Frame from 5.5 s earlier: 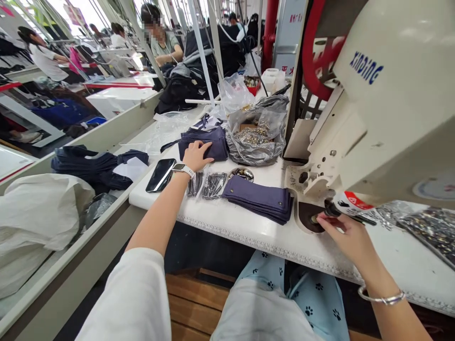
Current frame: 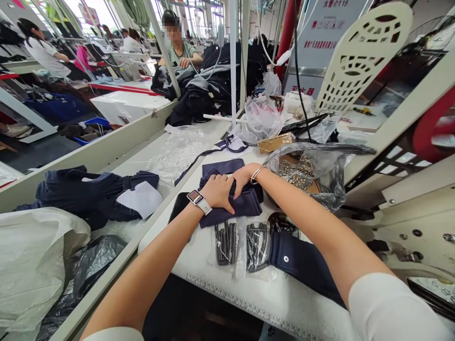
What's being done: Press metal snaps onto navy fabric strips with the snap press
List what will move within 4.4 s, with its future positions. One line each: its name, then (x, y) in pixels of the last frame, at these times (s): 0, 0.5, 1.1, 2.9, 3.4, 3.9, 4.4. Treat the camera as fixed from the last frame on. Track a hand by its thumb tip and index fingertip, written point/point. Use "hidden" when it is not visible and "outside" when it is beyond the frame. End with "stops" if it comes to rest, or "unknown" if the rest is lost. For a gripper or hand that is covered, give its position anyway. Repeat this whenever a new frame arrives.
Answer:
left hand: (235, 215)/(233, 183) (234, 214)/(234, 171) (233, 211)/(234, 175) (234, 211)/(232, 182) (234, 212)/(229, 189) (234, 213)/(231, 187) (233, 215)/(231, 191)
right hand: (236, 201)/(231, 188) (239, 198)/(232, 177) (239, 198)/(236, 179) (240, 197)/(236, 182) (234, 173)/(238, 174) (238, 180)/(232, 177) (236, 171)/(231, 168)

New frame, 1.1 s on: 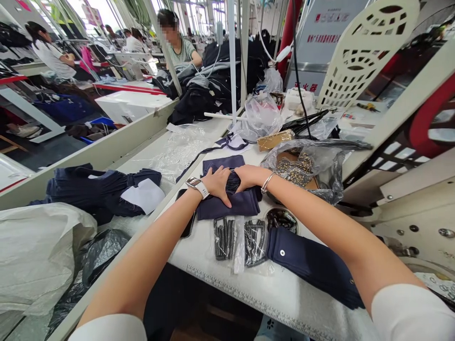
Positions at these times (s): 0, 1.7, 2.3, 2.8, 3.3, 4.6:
left hand: (231, 207)/(233, 172) (232, 207)/(231, 179) (232, 208)/(228, 185) (232, 209)/(230, 183) (232, 211)/(229, 187) (232, 211)/(229, 177)
right hand: (237, 194)/(235, 176) (239, 194)/(235, 179) (232, 170)/(237, 171) (237, 177)/(231, 175) (235, 168)/(231, 166) unknown

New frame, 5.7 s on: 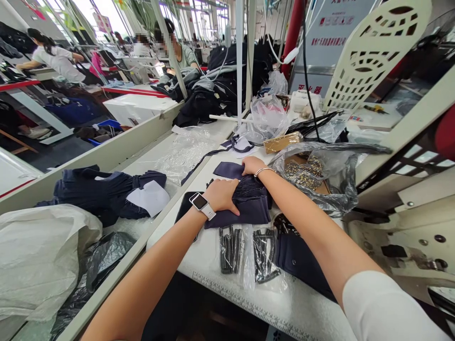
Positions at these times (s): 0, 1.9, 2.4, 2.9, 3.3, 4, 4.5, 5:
stack of navy fabric strips: (239, 202) (239, 202) (238, 195) (239, 195) (241, 192) (252, 192) (235, 185) (236, 185)
left hand: (240, 215)/(236, 189) (243, 214)/(239, 185) (240, 205)/(235, 180) (232, 209)/(232, 182) (229, 202)/(233, 178) (237, 191)/(255, 175) (230, 197)/(226, 170) (231, 202)/(232, 164)

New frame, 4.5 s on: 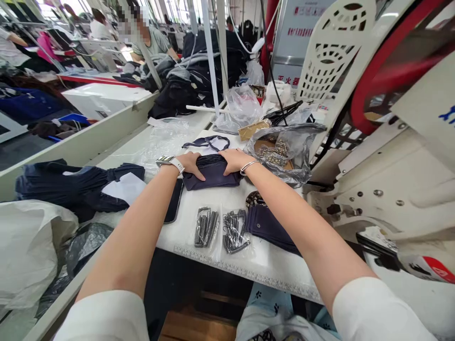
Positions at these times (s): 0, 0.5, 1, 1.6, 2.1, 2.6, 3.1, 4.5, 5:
navy fabric strip: (212, 181) (212, 182) (212, 184) (209, 186) (206, 197) outside outside (338, 311) (334, 308)
small metal snap: hidden hidden hidden hidden hidden hidden hidden (414, 273) (379, 262)
left hand: (205, 180)/(202, 157) (206, 185)/(206, 151) (204, 187)/(205, 150) (187, 194)/(181, 191) (169, 195)/(165, 194) outside outside (327, 292)/(321, 287) (322, 289)/(318, 286)
right hand: (224, 176)/(218, 156) (224, 185)/(215, 152) (223, 185)/(216, 151) (235, 183)/(231, 176) (230, 193)/(233, 180) outside/(253, 313) outside (411, 270)/(403, 267) (386, 267)/(376, 256)

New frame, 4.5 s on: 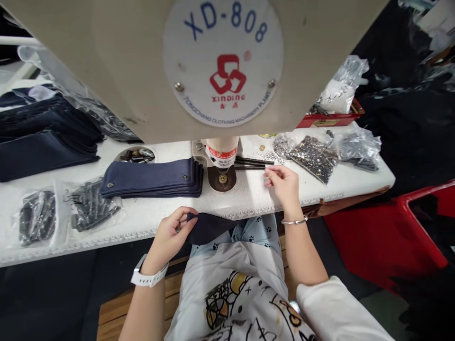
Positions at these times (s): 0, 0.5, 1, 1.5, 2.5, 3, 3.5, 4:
navy fabric strip: (210, 228) (208, 227) (206, 227) (205, 229) (239, 247) (241, 240) (229, 195) (230, 191)
small metal snap: (267, 172) (220, 174) (222, 175) hidden hidden hidden hidden hidden
left hand: (197, 218)/(197, 217) (195, 218)/(196, 217) (194, 218)/(196, 218) (197, 221)/(199, 220) (228, 234)/(216, 238) (233, 246)/(222, 248) (221, 183)/(210, 196) (224, 175)/(218, 190)
right hand: (264, 171)/(262, 171) (223, 175)/(221, 170) (226, 176)/(226, 179) (227, 183)/(227, 181) (231, 230)/(248, 233) (235, 243)/(243, 240) (222, 200)/(231, 198) (224, 191)/(235, 193)

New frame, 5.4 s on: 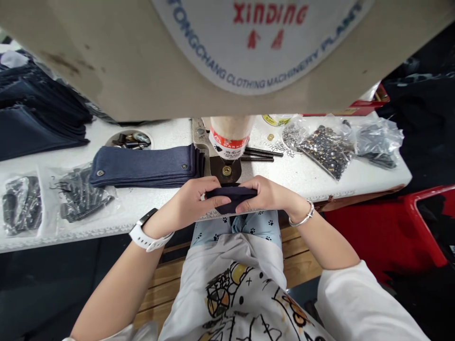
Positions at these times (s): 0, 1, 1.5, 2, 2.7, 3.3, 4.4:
navy fabric strip: (231, 198) (231, 172) stops
left hand: (230, 194)/(219, 201) (225, 165)/(225, 170) (220, 159)/(224, 159) (219, 167)/(221, 169) (225, 175)/(218, 177) (226, 175)/(220, 179) (224, 175)/(222, 183)
right hand: (233, 208)/(236, 205) (233, 171)/(234, 175) (233, 166)/(232, 168) (233, 167)/(233, 170) (232, 165)/(231, 169) (227, 162)/(230, 163) (235, 160)/(226, 157)

